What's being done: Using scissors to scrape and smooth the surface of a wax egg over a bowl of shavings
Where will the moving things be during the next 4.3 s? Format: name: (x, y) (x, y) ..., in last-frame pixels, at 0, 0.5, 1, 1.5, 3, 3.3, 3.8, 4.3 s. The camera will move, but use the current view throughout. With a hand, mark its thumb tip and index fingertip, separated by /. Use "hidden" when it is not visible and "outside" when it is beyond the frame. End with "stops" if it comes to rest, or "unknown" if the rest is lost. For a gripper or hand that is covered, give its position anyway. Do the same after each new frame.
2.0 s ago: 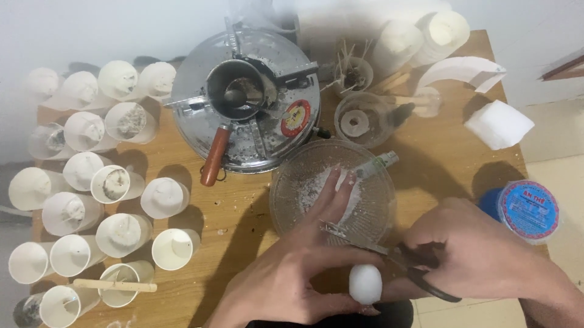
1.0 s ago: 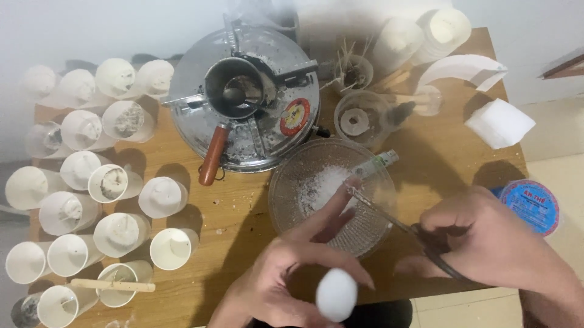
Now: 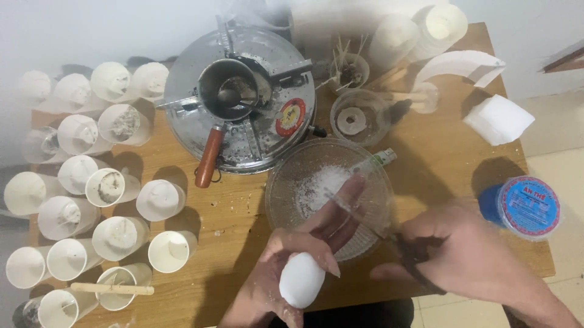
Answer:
white wax egg: (302, 280) (289, 267) (287, 258) (286, 247) (296, 276) (262, 250) (265, 249) (262, 229)
black-handled metal scissors: (391, 237) (396, 227) (390, 233) (384, 257) (387, 243) (391, 242) (396, 251) (391, 243)
left hand: (291, 323)/(333, 275) (280, 313)/(327, 267) (277, 301)/(324, 254) (280, 288)/(325, 241) (290, 324)/(331, 269) (256, 292)/(303, 245) (262, 283)/(304, 240) (247, 257)/(286, 223)
right hand: (372, 274)/(432, 259) (376, 259)/(438, 251) (368, 271)/(420, 259) (368, 291)/(424, 275) (370, 270)/(426, 263) (377, 269)/(432, 267) (370, 285)/(422, 275) (369, 277)/(434, 265)

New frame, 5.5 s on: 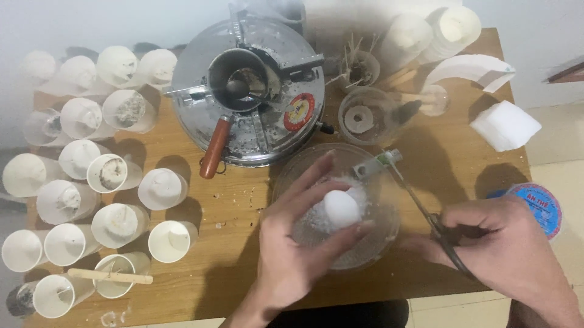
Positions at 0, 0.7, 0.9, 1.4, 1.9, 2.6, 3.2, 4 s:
white wax egg: (341, 209) (331, 210) (334, 221) (312, 224) hidden hidden (305, 258) (313, 260)
black-handled metal scissors: (429, 219) (414, 211) (414, 207) (411, 202) (402, 210) (427, 222) (384, 250) (401, 233)
left hand: (365, 229)/(348, 188) (352, 226)/(339, 187) (346, 243)/(345, 195) (338, 229)/(358, 220) (327, 228)/(377, 191) (293, 230)/(335, 179) (313, 270)/(343, 181) (326, 270)/(345, 183)
right hand: (409, 245)/(480, 246) (402, 232)/(450, 239) (432, 210)/(474, 231) (407, 221)/(477, 228) (405, 219)/(454, 225) (418, 245)/(485, 253) (372, 280)/(430, 278) (403, 255)/(445, 263)

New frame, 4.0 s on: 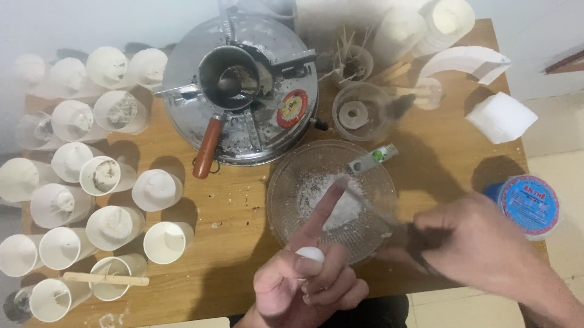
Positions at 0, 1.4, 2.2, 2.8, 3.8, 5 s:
black-handled metal scissors: (400, 229) (454, 239) (425, 262) (407, 263) (414, 237) (415, 236)
left hand: (323, 268)/(342, 180) (352, 229)/(380, 209) (288, 248)/(292, 224) (280, 246)/(284, 248) (309, 245)/(310, 246) (324, 276)/(402, 264)
right hand: (402, 251)/(444, 258) (436, 280)/(497, 265) (405, 296)/(472, 277) (394, 299)/(459, 277) (393, 265)/(462, 254) (403, 269)/(465, 257)

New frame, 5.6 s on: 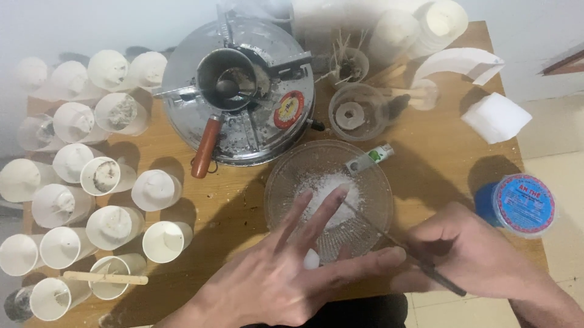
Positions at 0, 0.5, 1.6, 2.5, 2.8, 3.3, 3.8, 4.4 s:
white wax egg: (311, 260) (311, 259) (281, 219) hidden hidden hidden hidden hidden
black-handled metal scissors: (401, 246) (409, 245) (409, 215) (414, 224) (419, 226) (410, 262) (435, 268) (408, 175)
left hand: (330, 285)/(383, 253) (333, 279)/(384, 254) (298, 195)/(311, 189) (294, 217)/(368, 196) (274, 215)/(316, 193) (362, 224)/(382, 215) (315, 220)/(308, 220) (380, 191)/(385, 207)
right hand: (391, 278)/(448, 267) (395, 278)/(452, 267) (408, 228)/(461, 246) (408, 229)/(466, 253) (416, 251)/(476, 252) (434, 301)/(447, 302) (421, 302)/(490, 283) (387, 187)/(461, 180)

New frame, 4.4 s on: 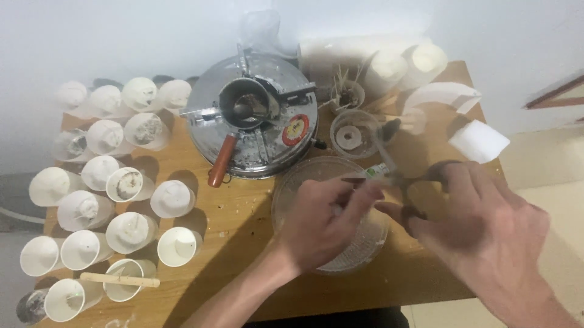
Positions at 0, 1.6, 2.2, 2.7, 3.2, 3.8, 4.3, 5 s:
white wax egg: hidden hidden hidden hidden (308, 175) (316, 167) (319, 168) (334, 194)
black-handled metal scissors: (400, 183) (420, 148) hidden hidden hidden (403, 145) (393, 160) (367, 200)
left hand: (374, 187)/(380, 206) (345, 156)/(345, 184) (341, 170)/(339, 190) (330, 165)/(334, 182) (314, 144)/(325, 148) (315, 139)/(342, 155) (325, 172)/(338, 161) (353, 215)/(337, 181)
right hand: (382, 195)/(445, 187) (396, 138)/(383, 155) (510, 220)/(495, 232) unknown

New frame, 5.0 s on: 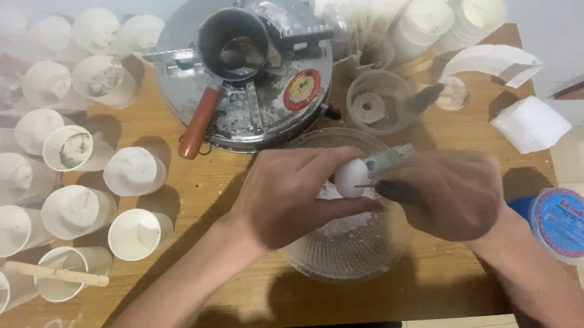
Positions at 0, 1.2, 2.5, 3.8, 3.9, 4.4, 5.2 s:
white wax egg: (351, 178) (336, 163) (343, 178) stops
black-handled metal scissors: (391, 190) (392, 161) (378, 162) (373, 170) (375, 168) (374, 172) (376, 183)
left hand: (377, 211)/(357, 160) (353, 187)/(343, 147) (361, 203)/(351, 156) (359, 203)/(352, 158) (358, 201)/(351, 157) (355, 197)/(350, 158) (360, 203)/(354, 159)
right hand: (397, 177)/(385, 179) (398, 162)/(385, 154) (387, 164)/(378, 162) (378, 170)/(393, 179) (378, 171)/(390, 178) (376, 174)/(387, 172) (373, 185)/(380, 178)

